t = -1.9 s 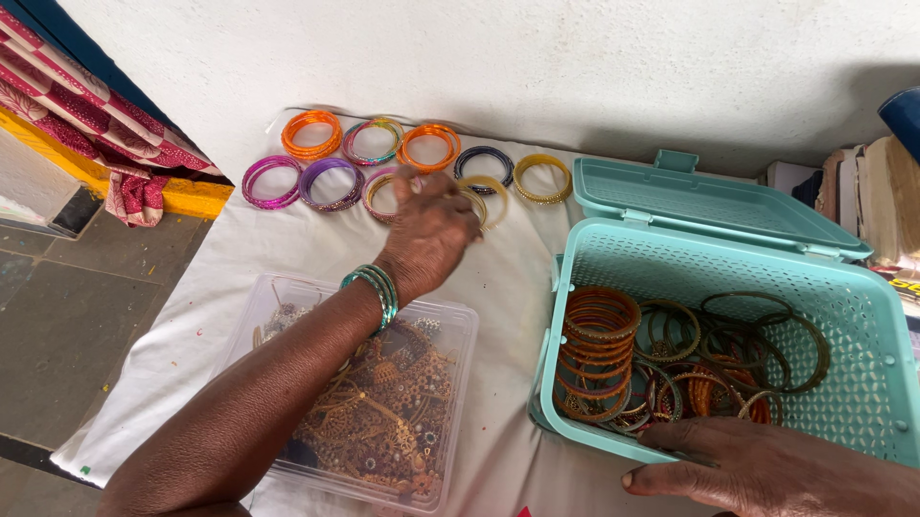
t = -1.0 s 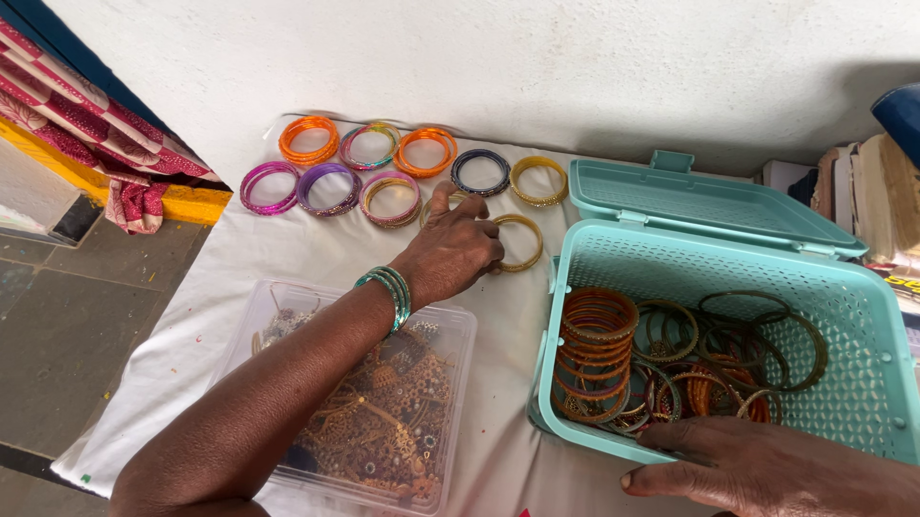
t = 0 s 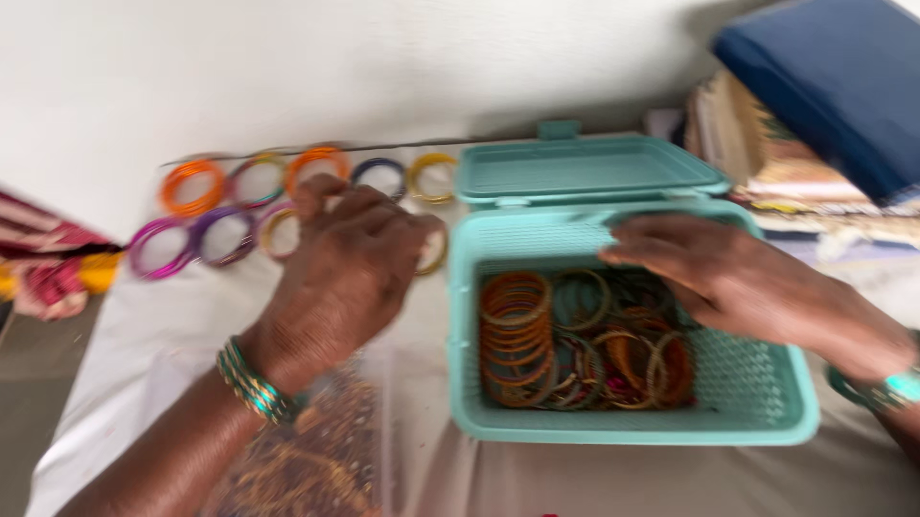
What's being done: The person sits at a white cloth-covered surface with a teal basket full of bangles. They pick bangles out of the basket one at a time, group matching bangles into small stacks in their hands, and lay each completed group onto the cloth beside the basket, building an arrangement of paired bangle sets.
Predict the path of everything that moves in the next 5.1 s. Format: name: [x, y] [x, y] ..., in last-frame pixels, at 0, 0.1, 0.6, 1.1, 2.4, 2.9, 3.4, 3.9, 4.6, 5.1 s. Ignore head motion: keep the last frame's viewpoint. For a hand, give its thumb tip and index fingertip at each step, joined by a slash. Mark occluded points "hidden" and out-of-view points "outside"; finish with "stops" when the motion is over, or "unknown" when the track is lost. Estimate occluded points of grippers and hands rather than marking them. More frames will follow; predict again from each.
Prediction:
orange bangle stack: [515, 304] [515, 304] [516, 330] [517, 353] [669, 269] [718, 288] [700, 268] [698, 260] [678, 284] [661, 295]
gold studded bangle: hidden hidden hidden hidden [655, 251] [703, 273] [688, 260] [689, 256] [667, 278] [638, 292]
left hand: [417, 245]/[436, 235] [490, 262]/[509, 258] [546, 314]/[550, 294] [538, 330]/[555, 302] [675, 283]/[621, 294] [704, 316]/[644, 314] [672, 296]/[650, 277] [663, 275]/[644, 241] [684, 302]/[699, 258] [645, 288]/[668, 275]
right hand: [681, 287]/[607, 250] [681, 284]/[603, 244] [647, 314]/[596, 273] [674, 288]/[610, 242] [671, 362]/[659, 193] [665, 359]/[661, 211] [653, 335]/[669, 203] [648, 323]/[674, 201] [639, 340]/[653, 213] [617, 352]/[643, 223]

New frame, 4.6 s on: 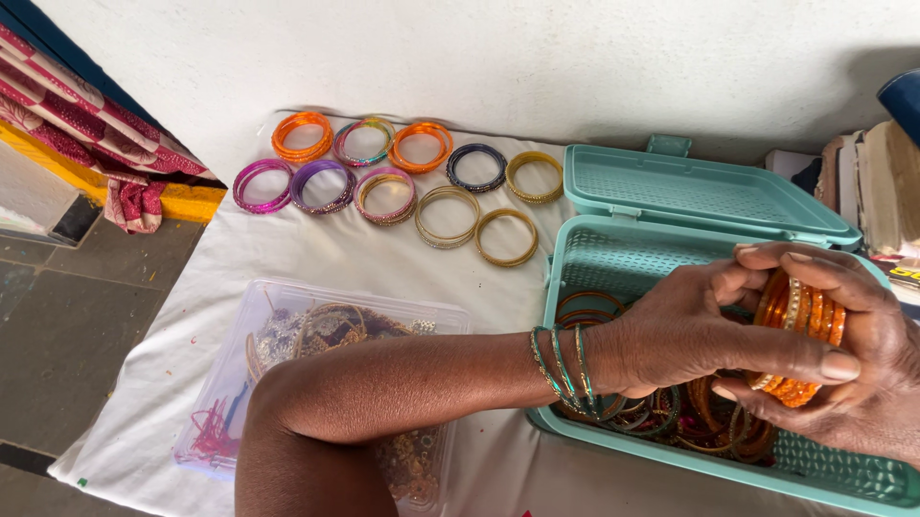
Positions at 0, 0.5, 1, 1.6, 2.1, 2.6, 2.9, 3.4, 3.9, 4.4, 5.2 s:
orange bangle stack: [798, 339] [776, 346] [810, 336] [846, 329] [777, 337] [720, 302] [741, 311] [772, 326] [788, 315] [784, 309] [780, 313]
gold studded bangle: [782, 330] [749, 338] [735, 321] hidden hidden hidden hidden hidden hidden hidden hidden
left hand: [813, 358]/[823, 317] [771, 334]/[781, 327] [749, 298]/[766, 308] [674, 435]/[656, 375] [788, 367]/[772, 343] [763, 364]/[765, 344] [761, 387]/[786, 364] [767, 384]/[770, 362] [799, 340]/[780, 323] [600, 183]/[604, 196] [506, 263]/[524, 248]
right hand: [723, 389]/[784, 258] [703, 395]/[776, 266] [724, 397]/[796, 257] [733, 367]/[859, 244] [698, 383]/[767, 260] [696, 406]/[773, 217] [705, 394]/[758, 235] [708, 379]/[770, 268] [728, 357]/[787, 248] [727, 364]/[780, 254] [725, 366]/[777, 253]

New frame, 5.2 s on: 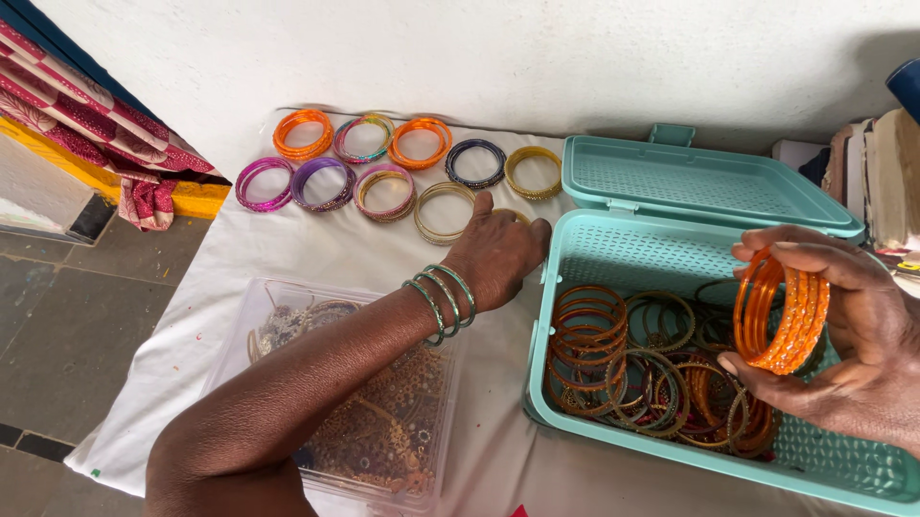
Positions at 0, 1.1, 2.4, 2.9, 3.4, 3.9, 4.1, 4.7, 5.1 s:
gold bangle set: [507, 230] [403, 264] [407, 273] stops
orange bangle stack: [781, 309] [779, 313] [763, 353] [785, 331] [768, 346] [551, 156] [511, 208] [528, 238] [525, 241]
left hand: [507, 258]/[524, 243] [455, 265]/[464, 269] [723, 402]/[820, 278] [727, 371]/[821, 258] [734, 403]/[825, 274] [528, 203]/[538, 107] [507, 239]/[507, 199] [516, 267]/[524, 242] [518, 277]/[531, 234]
right hand: [725, 361]/[777, 248] [721, 363]/[776, 244] [740, 407]/[699, 301] [808, 394]/[740, 276] [764, 398]/[709, 298] [752, 336]/[725, 236] [753, 329]/[737, 230] [770, 337]/[745, 240] [771, 343]/[739, 249]

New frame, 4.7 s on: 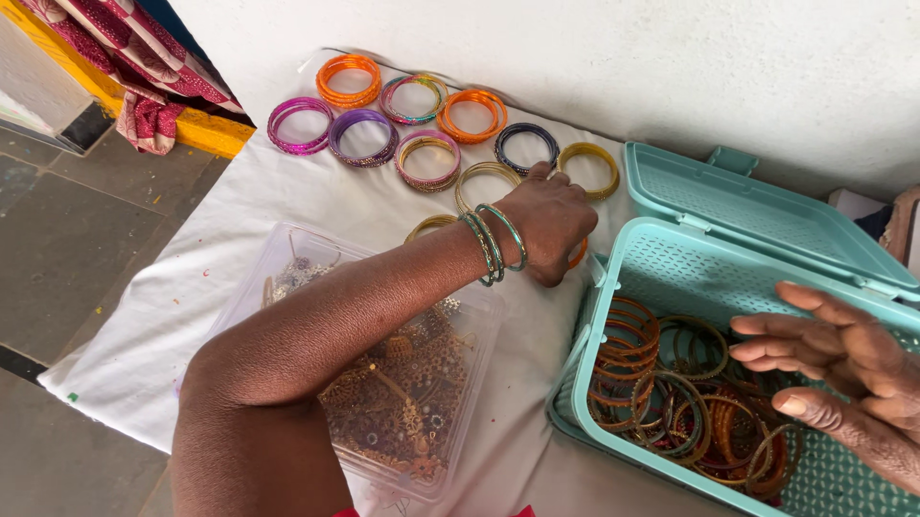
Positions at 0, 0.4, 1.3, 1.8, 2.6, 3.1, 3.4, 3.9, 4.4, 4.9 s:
orange bangle stack: [625, 342] [625, 342] [625, 342] [623, 349] [619, 359] [608, 363] [598, 359] [601, 363] [645, 352] [704, 336]
left hand: [540, 268]/[554, 244] [540, 279]/[561, 238] [604, 215]/[629, 174] [631, 368]/[657, 353] [599, 409]/[693, 378] [598, 407]/[668, 372] [591, 402]/[657, 368] [596, 405]/[659, 376] [639, 377]/[688, 321] [718, 325]/[719, 294]
right hand: [788, 389]/[782, 288] [786, 395]/[772, 296] [751, 391]/[750, 312] [770, 367]/[787, 309] [767, 375]/[782, 314] [771, 373]/[780, 315] [767, 376]/[781, 315] [767, 375]/[781, 312] [764, 376]/[777, 312] [754, 366]/[764, 305]

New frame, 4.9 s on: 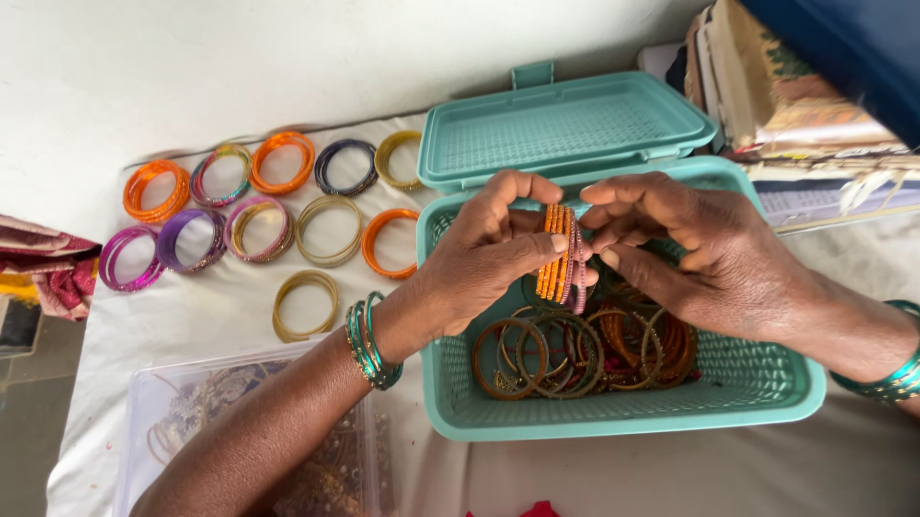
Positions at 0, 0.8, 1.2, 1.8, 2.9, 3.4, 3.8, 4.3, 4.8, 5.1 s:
orange bangle stack: [555, 254] [552, 218] [542, 216] [573, 220] [633, 235] [628, 259] [630, 276] [620, 271] [693, 241] [716, 244]
purple bangles: [578, 267] [604, 242] [612, 305] [574, 298] stops
left hand: [560, 238]/[559, 204] [557, 233]/[541, 175] [549, 211]/[534, 175] [581, 232]/[577, 222] [613, 315]/[604, 310] [611, 308]/[616, 302] [628, 314]/[633, 276] [623, 315]/[608, 278] [670, 316]/[635, 268] [675, 300]/[664, 258]
right hand: [612, 256]/[589, 198] [598, 309]/[584, 187] [618, 337]/[579, 274] [624, 244]/[603, 155] [630, 316]/[607, 174] [651, 324]/[581, 202] [637, 333]/[587, 267] [657, 342]/[581, 198] [699, 281]/[652, 217] [715, 245]/[669, 200]

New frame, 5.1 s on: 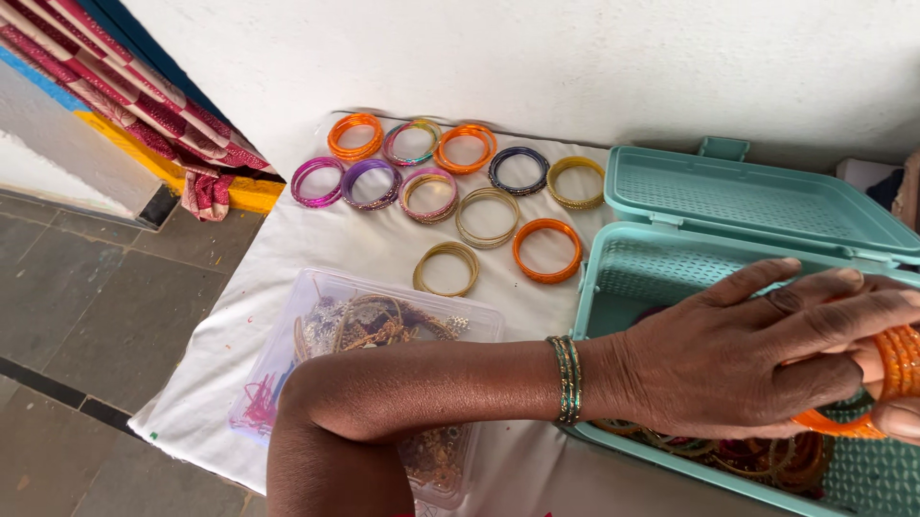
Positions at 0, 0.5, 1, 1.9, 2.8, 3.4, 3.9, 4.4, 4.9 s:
orange bangle stack: [870, 382] [863, 402] [810, 161] [380, 230] [376, 231] [395, 238] [400, 239] stops
left hand: [822, 416]/[833, 369] [819, 443]/[880, 354] [827, 240]/[807, 90] [393, 254]/[375, 236] [401, 243]/[368, 230] [425, 257]/[390, 241] [435, 258]/[396, 242] [435, 261]/[398, 243] [411, 271]/[388, 242]
right hand: [856, 385]/[813, 321] [859, 342]/[809, 299] [851, 278]/[799, 276] [817, 337]/[782, 282] [813, 345]/[777, 286] [809, 353]/[783, 292] [801, 357]/[779, 299] [802, 359]/[775, 304] [804, 353]/[773, 308]

